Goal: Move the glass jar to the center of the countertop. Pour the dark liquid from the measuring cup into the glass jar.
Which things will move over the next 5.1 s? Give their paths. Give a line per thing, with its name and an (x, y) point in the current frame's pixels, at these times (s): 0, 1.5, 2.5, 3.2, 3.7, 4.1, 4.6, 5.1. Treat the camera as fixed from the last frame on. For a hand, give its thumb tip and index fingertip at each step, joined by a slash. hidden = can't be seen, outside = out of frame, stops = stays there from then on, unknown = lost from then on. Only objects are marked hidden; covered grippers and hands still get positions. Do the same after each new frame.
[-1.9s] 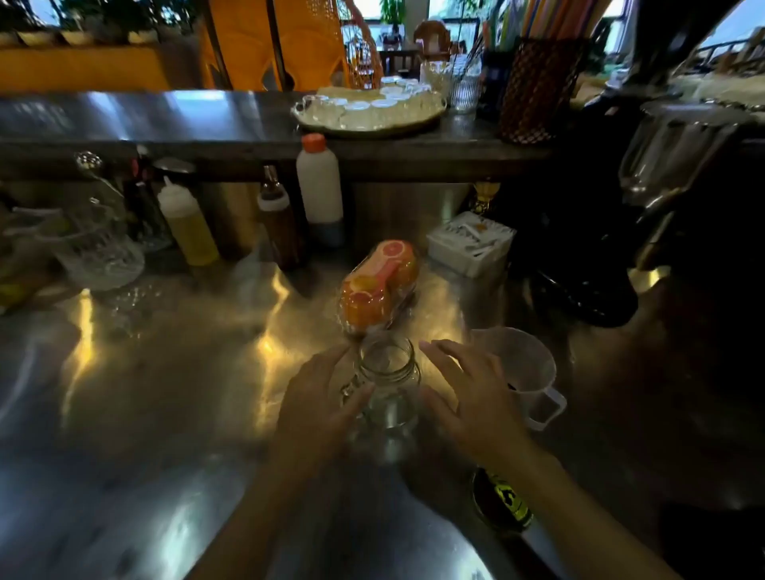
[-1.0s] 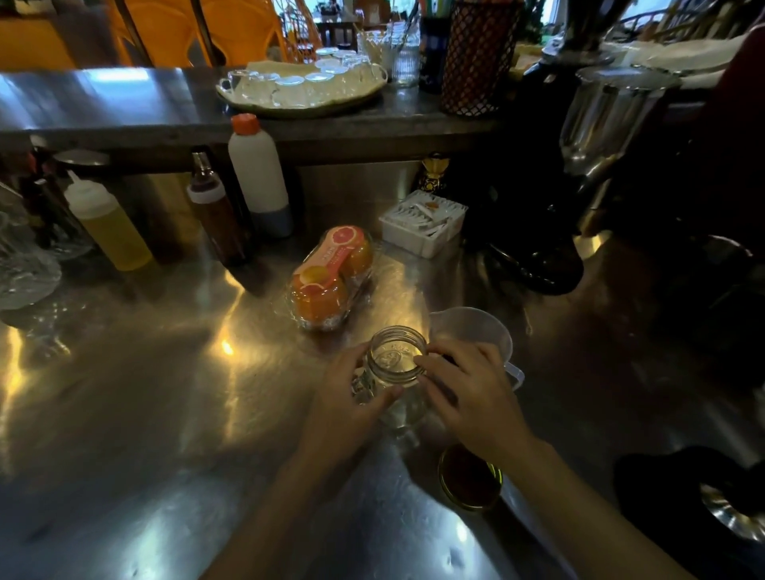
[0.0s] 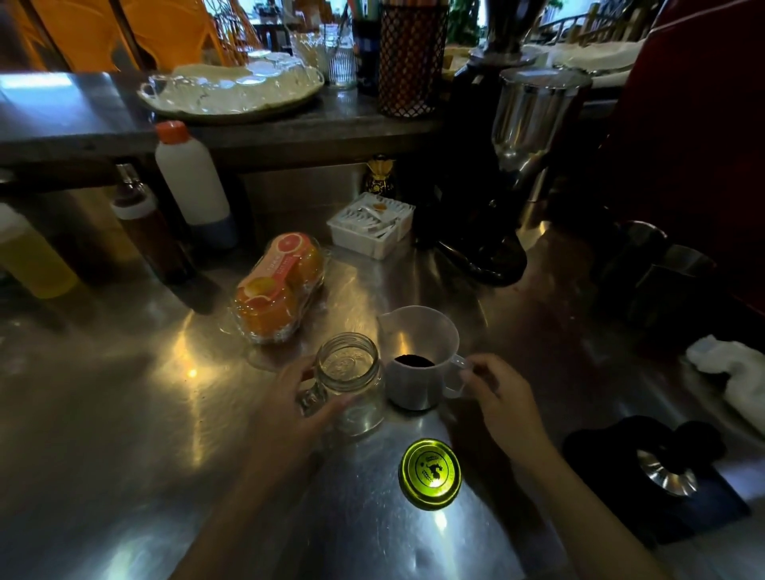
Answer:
clear plastic measuring cup: (417, 356) (370, 315) (327, 317) (321, 315) (318, 307) stops
left hand: (354, 399)/(337, 360) (367, 413)/(340, 348) stops
right hand: (460, 371)/(458, 369) (377, 268)/(382, 262) (324, 321)/(330, 295) (315, 334)/(330, 307) (316, 327)/(326, 302) (317, 339)/(322, 312) (313, 336)/(318, 308) (316, 351)/(320, 318)

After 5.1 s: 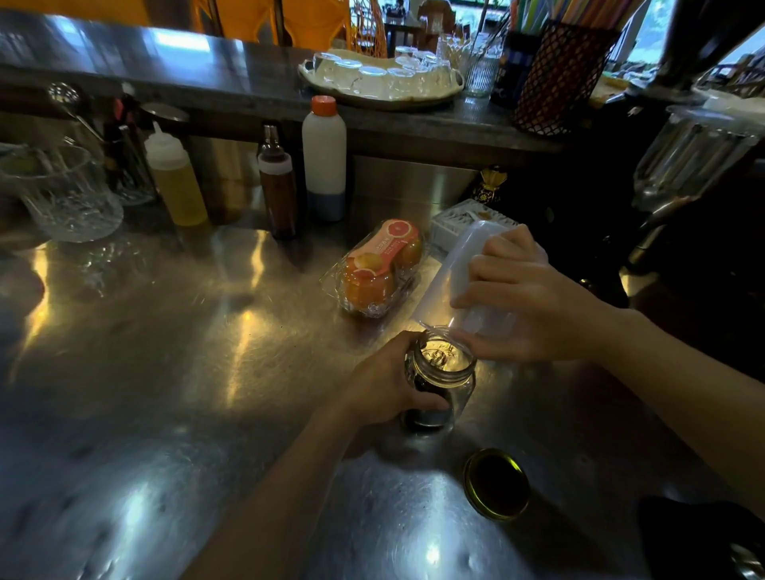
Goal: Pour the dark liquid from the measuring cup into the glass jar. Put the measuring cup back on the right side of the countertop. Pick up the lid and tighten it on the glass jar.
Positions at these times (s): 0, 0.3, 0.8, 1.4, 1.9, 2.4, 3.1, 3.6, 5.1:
clear plastic measuring cup: (467, 285) (465, 290) (464, 302) (506, 322) (536, 335) (526, 364) stops
gold metal jar lid: (496, 484) (496, 484) (496, 484) (496, 484) (496, 484) (496, 484) (496, 484) (495, 484) (440, 352)
left hand: (446, 402)/(431, 333) (446, 404)/(430, 337) (448, 408)/(433, 338) (447, 410)/(430, 336) (450, 417)/(446, 341) (450, 415)/(436, 346) (436, 413)/(427, 346) (431, 409)/(420, 341) (458, 398)/(417, 343)
right hand: (447, 330)/(455, 301) (447, 336)/(454, 309) (452, 350)/(457, 325) (517, 298)/(524, 295) (577, 329)/(582, 342) (562, 374)/(566, 383) (555, 409)/(560, 410) (477, 519)/(483, 449) (427, 375)/(426, 312)

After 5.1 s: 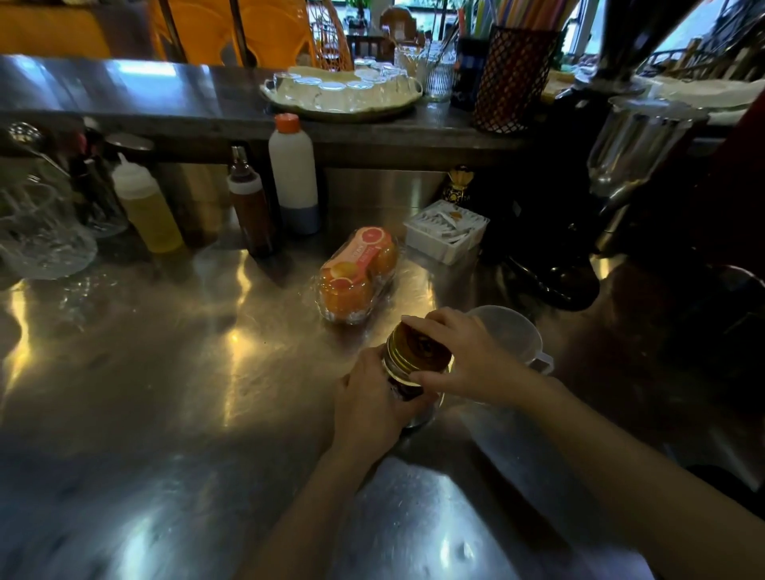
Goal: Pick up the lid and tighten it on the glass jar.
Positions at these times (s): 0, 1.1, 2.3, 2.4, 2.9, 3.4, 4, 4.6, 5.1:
glass jar with handle: (415, 389) (419, 399) (421, 402) (422, 402) (423, 402) (424, 403) (423, 408) (418, 410) (419, 398)
gold metal jar lid: (417, 350) (422, 363) (423, 369) (425, 370) (425, 368) (425, 370) (426, 376) (419, 379) (425, 365)
left hand: (439, 394)/(396, 344) (430, 419)/(408, 349) (426, 423)/(414, 345) (429, 421)/(410, 345) (429, 421)/(409, 354) (430, 423)/(411, 351) (424, 435)/(421, 365) (415, 433)/(422, 361) (454, 404)/(413, 370)
right hand: (407, 374)/(401, 314) (399, 386)/(408, 333) (429, 396)/(379, 348) (407, 389)/(392, 343) (394, 381)/(411, 331) (412, 388)/(386, 344) (407, 406)/(395, 356) (398, 407)/(395, 350) (391, 376)/(405, 337)

